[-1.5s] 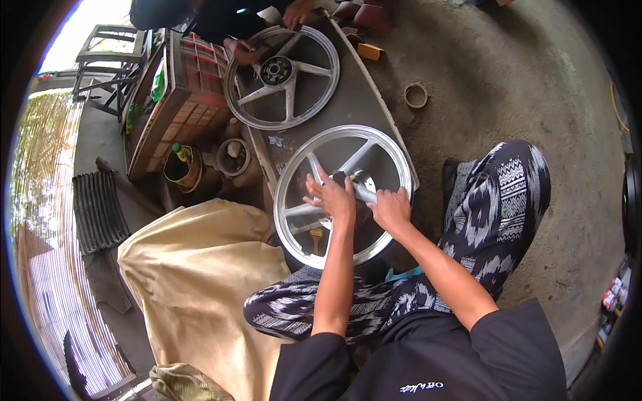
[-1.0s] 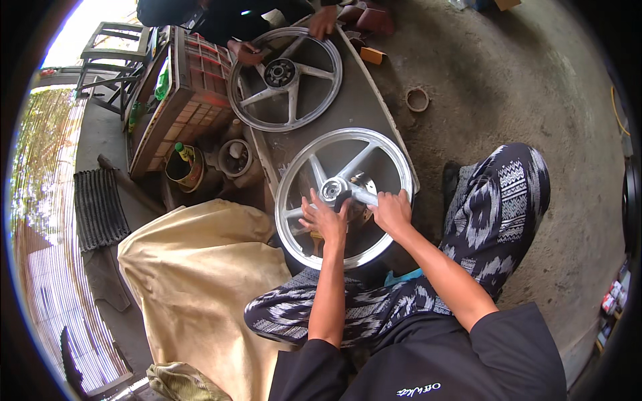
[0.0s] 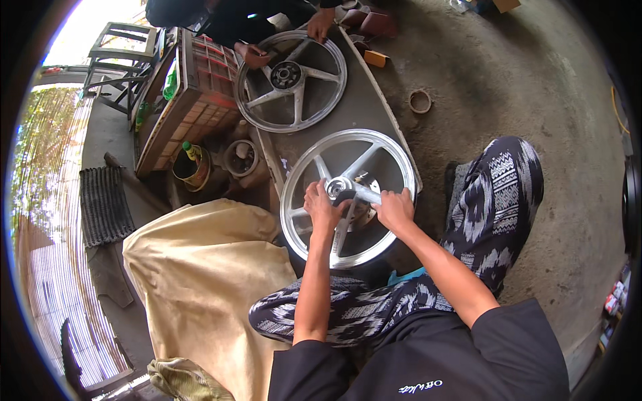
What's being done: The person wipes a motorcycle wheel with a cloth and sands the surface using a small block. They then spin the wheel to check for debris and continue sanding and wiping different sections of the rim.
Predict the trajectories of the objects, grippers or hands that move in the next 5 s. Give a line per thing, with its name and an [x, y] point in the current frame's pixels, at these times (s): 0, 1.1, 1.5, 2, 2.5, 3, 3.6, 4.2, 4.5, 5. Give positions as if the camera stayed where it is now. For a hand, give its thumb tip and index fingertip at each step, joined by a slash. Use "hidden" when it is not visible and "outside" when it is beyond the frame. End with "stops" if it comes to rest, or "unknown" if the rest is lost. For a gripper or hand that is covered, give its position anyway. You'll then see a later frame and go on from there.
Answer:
small dark sanding pad: [340, 199] [339, 207] [337, 214] [322, 222] [375, 179] [389, 164] [396, 161] [319, 199] hidden hidden
left hand: [349, 202]/[322, 180] [349, 208]/[313, 199] [351, 212]/[326, 212] [327, 220]/[323, 221] [366, 212]/[357, 200] [348, 219]/[343, 212] [345, 219]/[345, 212] [323, 231]/[320, 225] stops
right hand: [374, 204]/[385, 202] [373, 204]/[384, 202] [375, 203]/[386, 201] [347, 212]/[351, 200] [371, 169]/[369, 173] [388, 154]/[383, 157] [396, 153]/[394, 153] [331, 202]/[322, 197] [336, 200]/[327, 197] [352, 201]/[343, 204]

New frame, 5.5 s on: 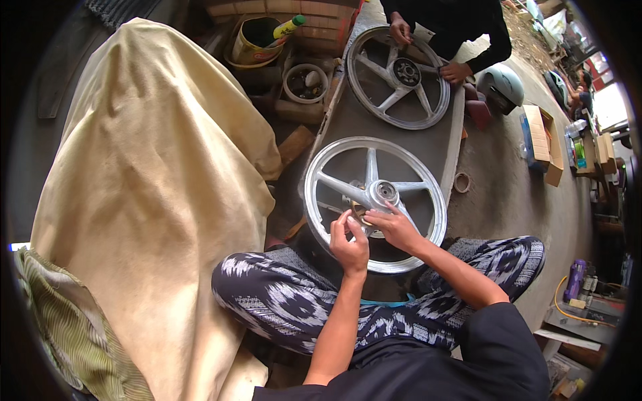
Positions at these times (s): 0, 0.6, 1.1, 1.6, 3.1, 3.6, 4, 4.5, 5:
small dark sanding pad: hidden hidden hidden hidden [405, 263] [392, 266] [379, 264] [377, 264] [389, 265]
left hand: [352, 219]/[350, 212] [350, 219]/[347, 212] [352, 218]/[349, 211] [343, 225]/[340, 219] [366, 229]/[360, 221] [383, 229]/[377, 214] [387, 234]/[380, 216] [387, 230]/[382, 210] [371, 234]/[360, 211]
right hand: [381, 225]/[366, 218] [378, 234]/[366, 227] [374, 226]/[368, 216] [379, 235]/[372, 229] [413, 267]/[410, 263] [397, 270]/[394, 266] [384, 270]/[382, 264] [387, 267]/[381, 262] [397, 266]/[392, 262]

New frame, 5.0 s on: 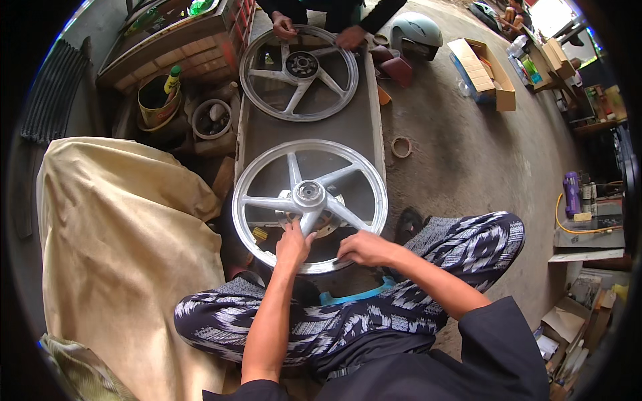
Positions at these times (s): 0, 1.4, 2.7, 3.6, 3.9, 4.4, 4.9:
small dark sanding pad: [339, 261] [364, 242] [333, 262] [302, 258] [301, 258] [298, 258] [285, 257]
left hand: [315, 236]/[298, 218] [315, 234]/[299, 221] [297, 214]/[290, 217] [272, 213]/[269, 215] [272, 216]/[269, 216] [272, 215]/[268, 216] [252, 213]/[257, 212]
right hand: [347, 259]/[341, 256] [369, 242]/[365, 239] [337, 259]/[330, 258] [306, 262]/[302, 256] [305, 261]/[302, 255] [305, 262]/[301, 256] [291, 260]/[287, 256]

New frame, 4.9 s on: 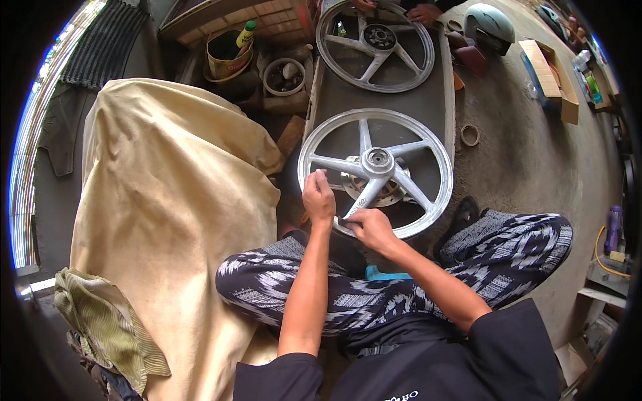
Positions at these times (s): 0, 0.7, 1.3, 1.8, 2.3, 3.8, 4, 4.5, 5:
small dark sanding pad: [345, 222] [328, 214] [340, 221] [328, 219] [326, 218] [304, 180] [308, 166] [304, 161] [302, 166]
left hand: [320, 171]/[324, 172] [283, 180]/[305, 172] [272, 184]/[298, 173] [274, 181]/[299, 172] [280, 179]/[291, 174] [295, 187]/[302, 185] [306, 187]/[307, 184] [307, 189]/[307, 186] [302, 191]/[303, 188]
right hand: [351, 225]/[347, 221] [337, 223]/[333, 206] [349, 229]/[341, 219] [336, 233]/[330, 223] [331, 231]/[328, 220] [301, 192]/[303, 181] [303, 178]/[306, 168] [298, 172]/[307, 163] [293, 175]/[304, 168]

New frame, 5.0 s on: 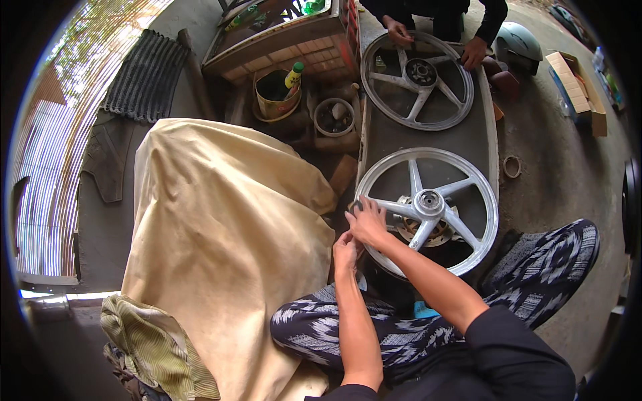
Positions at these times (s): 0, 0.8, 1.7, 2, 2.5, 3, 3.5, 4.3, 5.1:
small dark sanding pad: [355, 207] hidden [362, 247] [358, 248] [355, 236] [350, 212] [351, 220] [354, 199] [353, 195]
left hand: [356, 231]/[357, 228] [392, 238]/[388, 229] [379, 262]/[372, 253] [376, 259]/[369, 254] [373, 251]/[364, 239] [372, 233]/[361, 222] [358, 220]/[338, 210] [360, 204]/[338, 196] [359, 203]/[342, 191]
right hand: [347, 216]/[357, 208] [381, 265]/[373, 245] [483, 205]/[499, 193] [472, 214]/[493, 202] [473, 223]/[480, 216] [481, 231]/[494, 224] [480, 203]/[496, 195] stops

